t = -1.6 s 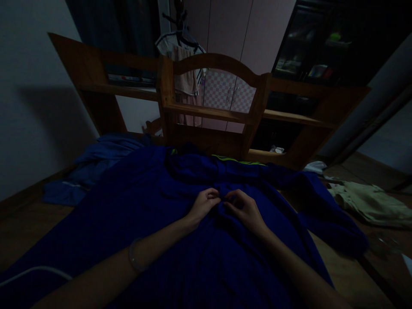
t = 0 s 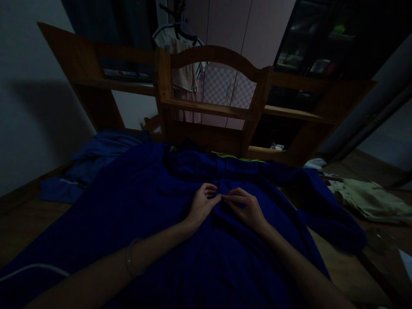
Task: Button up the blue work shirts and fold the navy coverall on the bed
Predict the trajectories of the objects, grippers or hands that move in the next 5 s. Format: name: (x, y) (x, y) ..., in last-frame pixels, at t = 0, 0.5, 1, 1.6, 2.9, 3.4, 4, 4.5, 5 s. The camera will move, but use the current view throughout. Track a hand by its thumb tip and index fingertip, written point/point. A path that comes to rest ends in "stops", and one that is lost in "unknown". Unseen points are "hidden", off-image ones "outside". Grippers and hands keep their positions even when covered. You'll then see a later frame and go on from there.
navy work jacket with reflective stripes: (209, 219) (209, 219) (209, 219) (208, 219) (205, 244) (207, 244) (205, 243) stops
left hand: (222, 195)/(217, 189) (219, 197)/(219, 189) (219, 196)/(219, 189) (221, 192)/(220, 189) (220, 201)/(226, 195) (175, 302)/(180, 260) outside/(197, 288) outside outside/(204, 287)
right hand: (228, 201)/(222, 198) (229, 200)/(223, 198) (229, 200)/(224, 196) (230, 199)/(225, 196) (242, 285)/(234, 258) outside outside/(249, 277) (242, 267)/(240, 260) (243, 283)/(238, 270)

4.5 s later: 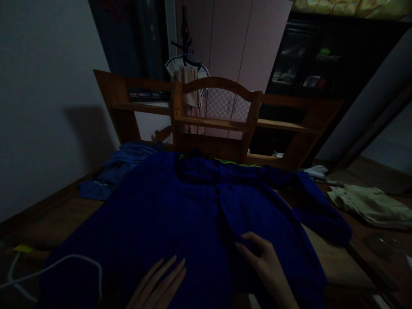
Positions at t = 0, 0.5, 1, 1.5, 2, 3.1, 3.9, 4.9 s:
navy work jacket with reflective stripes: (212, 225) (211, 223) (212, 220) (212, 221) (214, 218) stops
left hand: outside/(188, 272) (206, 283)/(211, 253) (214, 246)/(220, 248) (223, 238)/(225, 241) (223, 231)/(225, 232) (226, 229)/(227, 229) (224, 229)/(227, 227) (229, 227)/(226, 224)
right hand: (240, 243)/(238, 240) (240, 252)/(237, 247) (253, 249)/(238, 242) (242, 244)/(233, 238) (238, 231)/(234, 230) (236, 231)/(236, 229) (234, 232)/(233, 227) (233, 232)/(234, 234)

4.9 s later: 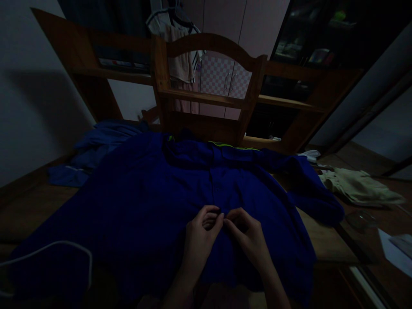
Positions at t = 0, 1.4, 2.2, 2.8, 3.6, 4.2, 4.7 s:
left hand: (223, 215)/(219, 211) (220, 217)/(217, 211) (228, 222)/(225, 226) (223, 221)/(226, 220) (222, 215)/(224, 225) unknown
right hand: (227, 220)/(228, 221) (227, 220)/(228, 221) (232, 218)/(230, 222) (232, 217)/(230, 222) (235, 215)/(237, 222) (292, 208)/(295, 205) (299, 196)/(300, 195)

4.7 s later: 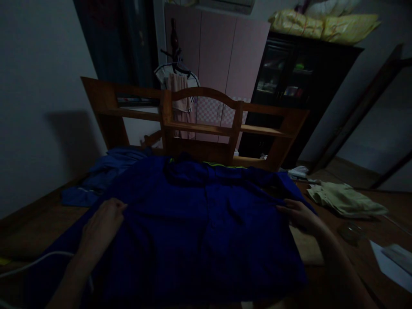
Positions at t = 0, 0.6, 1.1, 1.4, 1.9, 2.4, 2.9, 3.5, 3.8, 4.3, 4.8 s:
navy work jacket with reflective stripes: (203, 223) (200, 204) (200, 201) stops
right hand: (277, 205)/(280, 204) (226, 212)/(221, 200) (211, 222)/(211, 211) (212, 223)/(211, 213) (221, 216)/(215, 211) (230, 210)/(227, 206) (225, 211)/(222, 209) (217, 217)/(213, 213) (219, 213)/(213, 214) (214, 218)/(214, 218) (212, 221)/(213, 221)

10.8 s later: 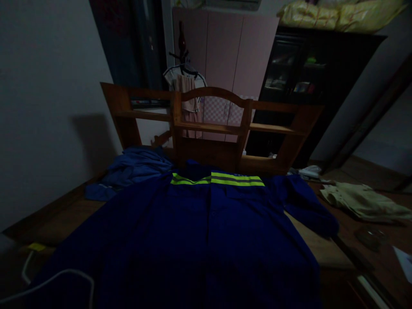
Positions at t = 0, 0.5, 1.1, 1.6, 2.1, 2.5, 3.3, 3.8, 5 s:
navy work jacket with reflective stripes: hidden (205, 238) (208, 232) (209, 220) (209, 221) (209, 222) (210, 220) (212, 220) (209, 224)

